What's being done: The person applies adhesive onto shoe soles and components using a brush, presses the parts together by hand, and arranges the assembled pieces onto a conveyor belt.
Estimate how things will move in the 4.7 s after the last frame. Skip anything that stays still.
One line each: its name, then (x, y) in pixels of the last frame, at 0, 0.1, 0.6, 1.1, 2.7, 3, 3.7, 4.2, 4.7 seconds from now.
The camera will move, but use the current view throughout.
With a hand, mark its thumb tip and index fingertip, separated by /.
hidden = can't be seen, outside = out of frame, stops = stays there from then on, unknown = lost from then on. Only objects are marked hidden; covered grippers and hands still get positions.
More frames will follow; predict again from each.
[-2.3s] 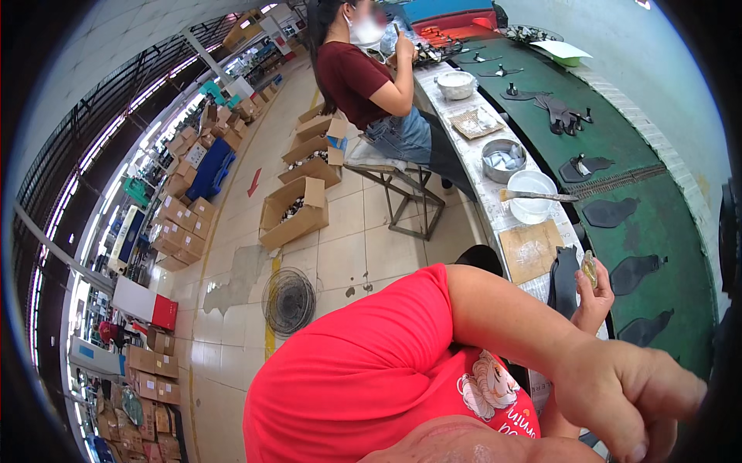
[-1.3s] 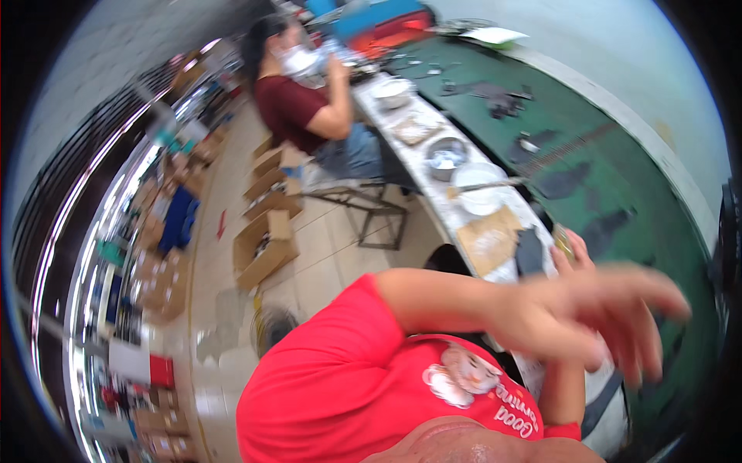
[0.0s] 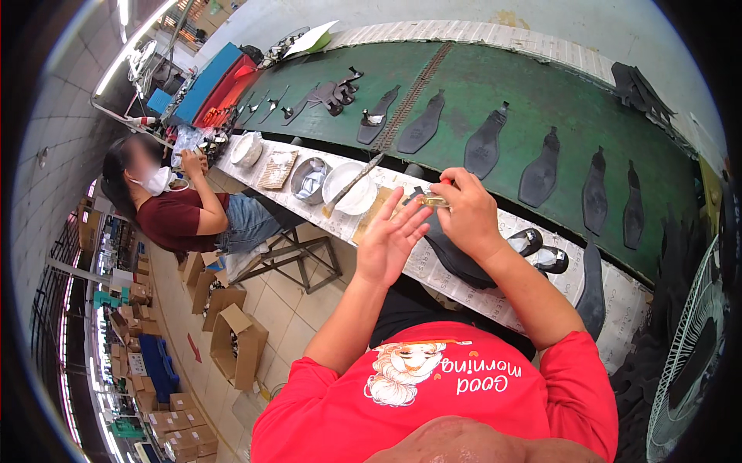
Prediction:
small glass bottle with red cap: (435, 200) (432, 199) (421, 201) (426, 195) (494, 158) (528, 136) (528, 136) (510, 141) (448, 214)
left hand: (401, 220)/(400, 189) (379, 220)/(394, 186) (171, 462)/outside (209, 416)/(225, 431) (464, 262)/(475, 227) (617, 361)/(630, 352) (606, 360)/(619, 352) (594, 347)/(607, 338) (415, 233)/(415, 204)
right hand: (442, 204)/(438, 192) (436, 206)/(431, 190) (416, 214)/(410, 193) (420, 207)/(415, 187) (469, 174)/(460, 156) (522, 142)/(513, 121) (522, 144)/(516, 120) (504, 152)/(498, 130) (453, 226)/(435, 209)

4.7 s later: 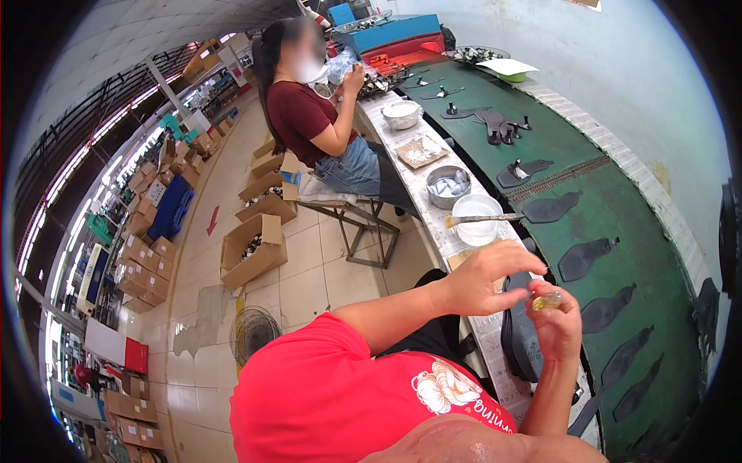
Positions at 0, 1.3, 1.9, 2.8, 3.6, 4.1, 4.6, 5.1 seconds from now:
small glass bottle with red cap: (546, 301) (516, 302) (524, 307) (513, 312) (506, 319) (545, 304) (532, 302) (468, 316)
left hand: (525, 299)/(544, 280) (510, 290)/(515, 283) (518, 296)/(519, 285) (514, 302)/(534, 266) (508, 298)/(519, 279) (322, 418)/(422, 416) (509, 320)/(542, 269) (463, 303)/(448, 302)
right hand: (543, 313)/(539, 290) (501, 302)/(504, 288) (515, 308)/(521, 292) (505, 319)/(506, 305) (495, 328)/(493, 318) (532, 309)/(531, 293) (515, 308)/(517, 292) (451, 327)/(448, 321)

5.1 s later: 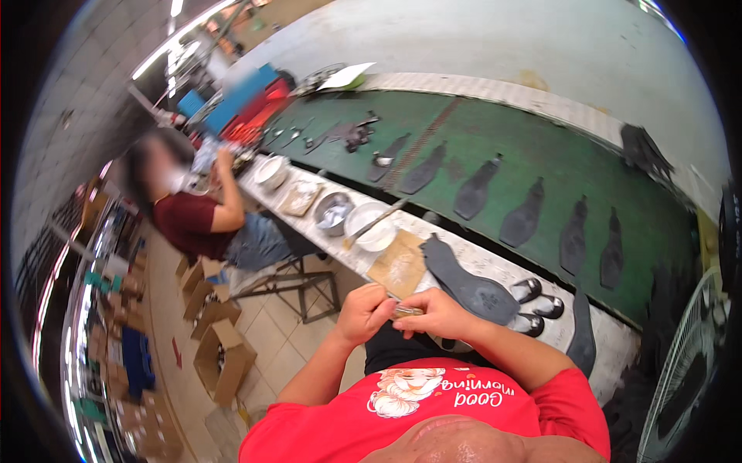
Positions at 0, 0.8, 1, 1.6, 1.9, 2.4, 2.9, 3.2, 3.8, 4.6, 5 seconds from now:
left hand: (394, 303)/(382, 309) (379, 399)/(384, 395) (379, 394)/(381, 387) (378, 384)/(375, 380) (380, 377)/(376, 371) (395, 363)/(398, 353) (255, 376)/(333, 309) (267, 333)/(356, 356) (400, 286)/(403, 266) (447, 292)/(452, 289) (448, 294)/(454, 292)
right hand: (396, 328)/(393, 324) (408, 352)/(403, 324) (413, 353)/(404, 325) (414, 356)/(400, 329) (415, 354)/(401, 328) (422, 348)/(406, 323) (408, 339)/(405, 321) (409, 336)/(406, 318) (423, 354)/(420, 330) unknown

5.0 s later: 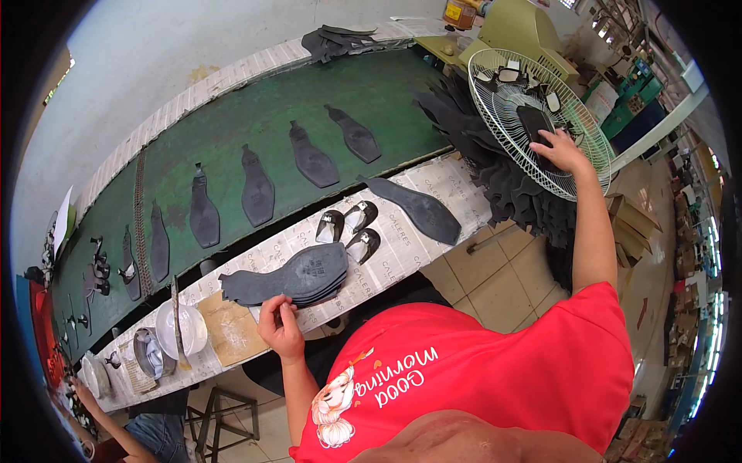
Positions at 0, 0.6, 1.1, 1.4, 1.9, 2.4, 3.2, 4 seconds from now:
wooden-handled glue brush: (177, 323) (177, 323) (177, 323) (177, 323) (177, 323) (177, 323) (148, 379) (204, 398)
left hand: (283, 303)/(284, 297) (282, 304)/(282, 298) (288, 304)/(288, 297) (283, 304)/(282, 297) (274, 305)/(268, 296) (272, 307)/(258, 295) (175, 377)/(173, 373) (221, 392)/(215, 386)
right hand: (532, 144)/(544, 127) (435, 185)/(435, 135) (412, 212)/(415, 173) (413, 209)/(418, 173) (344, 219)/(330, 183) (294, 338)/(274, 369) (354, 204)/(343, 189) (333, 153)/(345, 121)

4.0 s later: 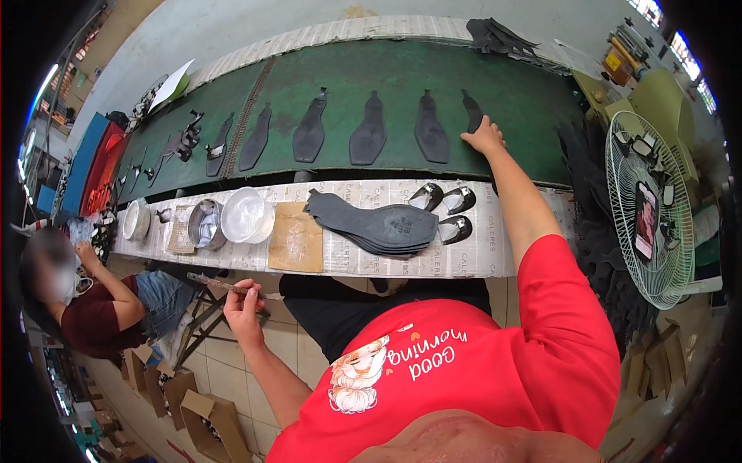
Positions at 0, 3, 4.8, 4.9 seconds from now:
wooden-handled glue brush: (232, 287) (213, 224) (280, 222) (271, 221)
black shoe sole: (373, 222) (373, 222) (342, 187) (344, 183)
left hand: (251, 290)/(249, 281) (229, 214)/(231, 213) (291, 216)/(290, 210) (290, 216)/(289, 210)
right hand: (460, 137)/(483, 114) (471, 155)/(457, 78) (329, 208)/(321, 181) (331, 204)/(323, 177)

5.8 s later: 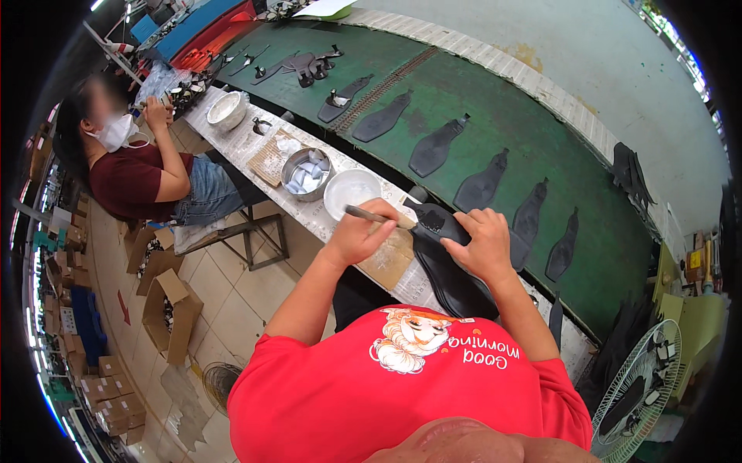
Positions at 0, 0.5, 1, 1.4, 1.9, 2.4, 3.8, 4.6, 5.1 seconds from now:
wooden-handled glue brush: (380, 219) (344, 202) (367, 201) (389, 220) (406, 226) (408, 249) (360, 186) (336, 188) (388, 231)
black shoe sole: (467, 234) (468, 244) (461, 251) (459, 257) (448, 264) (491, 241) (591, 279) stops
black shoe sole: (452, 278) (452, 278) (452, 278) (452, 278) (452, 278) (452, 278) (452, 278) (460, 246) (462, 250)
left hand: (389, 222)/(392, 219) (365, 214)/(375, 209) (380, 220)/(391, 220) (394, 239)/(404, 242) (408, 226)/(417, 225) (425, 254)/(423, 250) (379, 184)/(382, 183) (354, 188)/(356, 194) (412, 237)/(411, 236)
right hand: (450, 242)/(458, 218) (452, 257)/(460, 230) (448, 266)/(452, 238) (442, 275)/(445, 245) (440, 282)/(441, 253) (468, 244)/(486, 223) (547, 332)/(563, 328) (449, 249)/(464, 225) (442, 250)/(454, 228)

